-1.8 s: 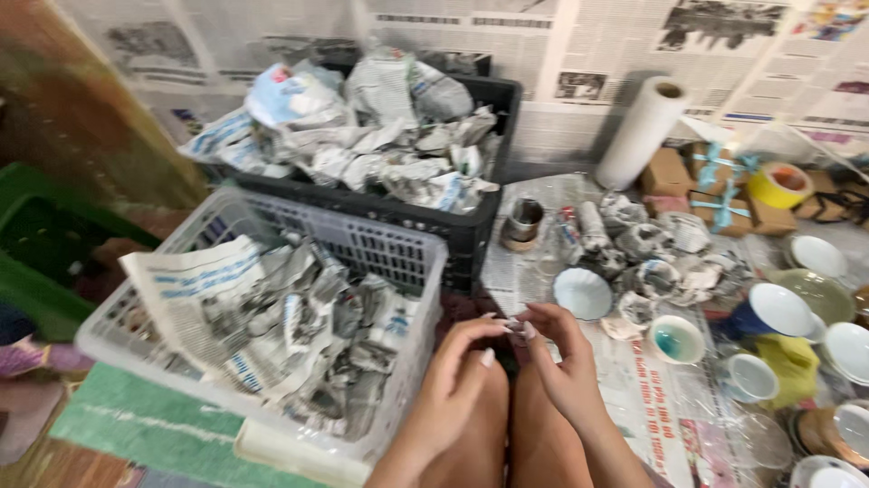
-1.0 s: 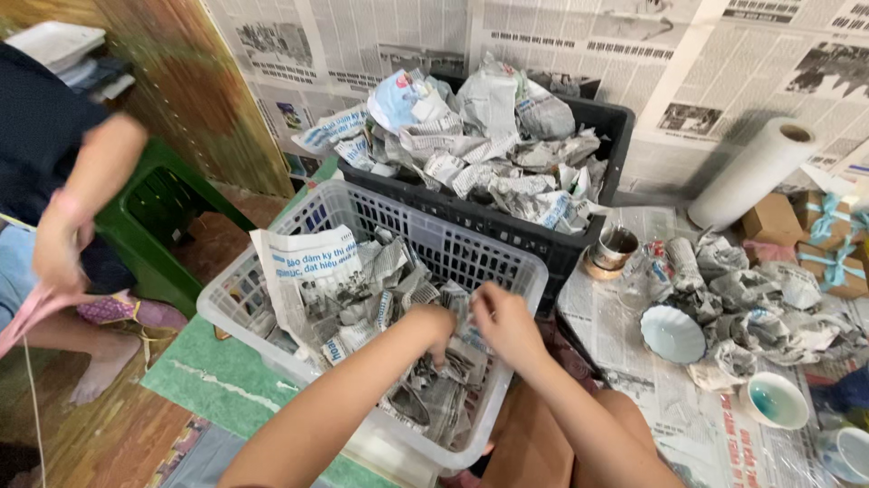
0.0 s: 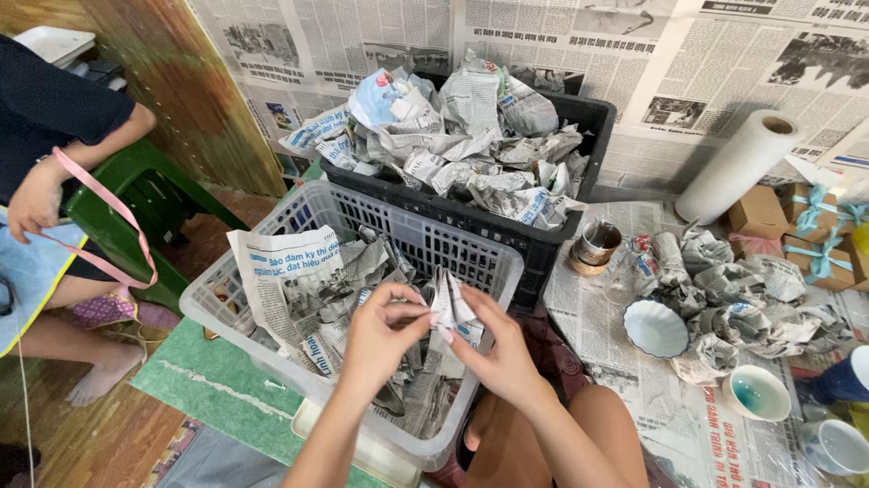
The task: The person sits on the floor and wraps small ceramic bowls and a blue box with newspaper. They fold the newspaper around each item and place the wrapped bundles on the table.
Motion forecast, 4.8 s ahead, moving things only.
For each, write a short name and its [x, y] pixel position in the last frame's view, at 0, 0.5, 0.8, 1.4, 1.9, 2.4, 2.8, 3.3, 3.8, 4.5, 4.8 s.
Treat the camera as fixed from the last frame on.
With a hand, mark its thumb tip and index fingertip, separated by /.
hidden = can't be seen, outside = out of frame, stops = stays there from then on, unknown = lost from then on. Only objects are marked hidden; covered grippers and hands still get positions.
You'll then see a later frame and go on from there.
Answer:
small newspaper sheet: [451, 309] [495, 328] [553, 348] [629, 436] [645, 463] [600, 438] [595, 444] [580, 448] [564, 440] [574, 446] [577, 448]
left hand: [430, 320]/[418, 302] [446, 351]/[443, 347] [523, 401]/[482, 336] [571, 395]/[568, 366] [612, 449]/[600, 438] [522, 400]/[520, 400] [515, 423]/[486, 382] [607, 482]/[603, 429] [554, 429]/[532, 385] [505, 396]/[498, 385] [506, 396]/[497, 383]
right hand: [452, 337]/[456, 299] [548, 344]/[525, 334] [588, 369]/[589, 357] [709, 453]/[691, 422] [697, 453]/[682, 440] [711, 454]/[704, 451] [671, 444]/[692, 443] [655, 455]/[683, 423] [614, 442]/[624, 407] [664, 450]/[680, 442] [675, 449]/[685, 440]

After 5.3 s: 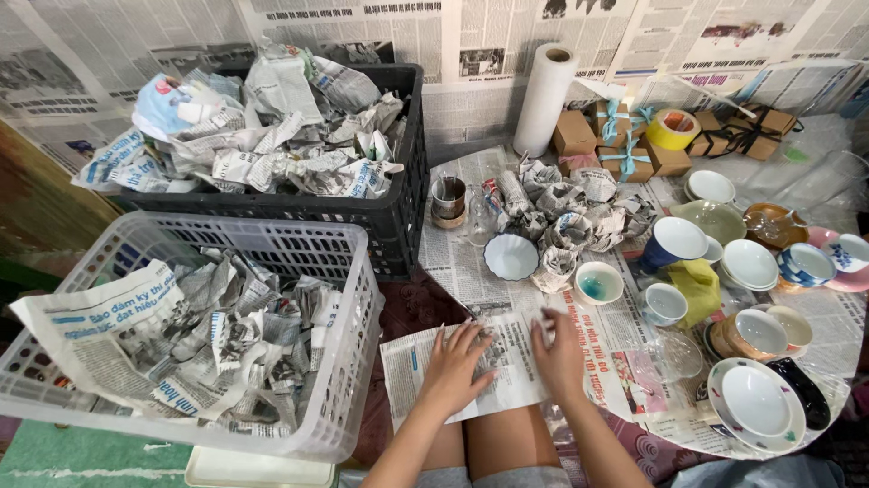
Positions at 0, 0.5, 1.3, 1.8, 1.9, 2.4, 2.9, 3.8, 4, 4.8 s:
small newspaper sheet: [464, 369] [457, 359] [452, 361] [466, 361] [475, 361] [465, 376] [454, 387] [479, 380] [481, 379] [482, 386]
small clear glass: [448, 192] [448, 192] [447, 180] [498, 249] [492, 286] [477, 359] [459, 388] hidden hidden hidden
left hand: [499, 376]/[492, 337] [503, 372]/[501, 350] [500, 377]/[497, 357] [499, 388]/[529, 378] [504, 401]/[528, 398] [467, 423]/[478, 413] [401, 389]/[394, 382] [458, 376]/[433, 348] [468, 369]/[436, 339] [467, 371]/[451, 338]
right hand: [533, 327]/[542, 311] [466, 197]/[467, 172] [453, 171]/[454, 163] [505, 247]/[508, 238] [506, 284]/[506, 276] [490, 343]/[488, 344] [453, 371]/[462, 353] [485, 396]/[497, 365] [490, 391]/[510, 374] [478, 424]/[473, 398]

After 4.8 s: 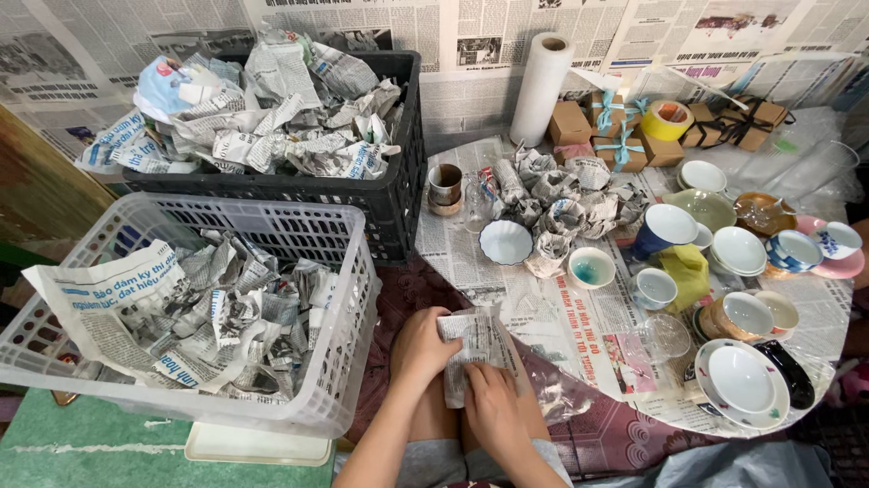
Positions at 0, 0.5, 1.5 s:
small newspaper sheet: [475, 352] [478, 346] [446, 323]
left hand: [461, 339]/[446, 308] [451, 339]/[437, 318] [435, 348]/[403, 328]
right hand: [471, 388]/[467, 363] [457, 395]/[472, 366] [479, 351]/[468, 334]

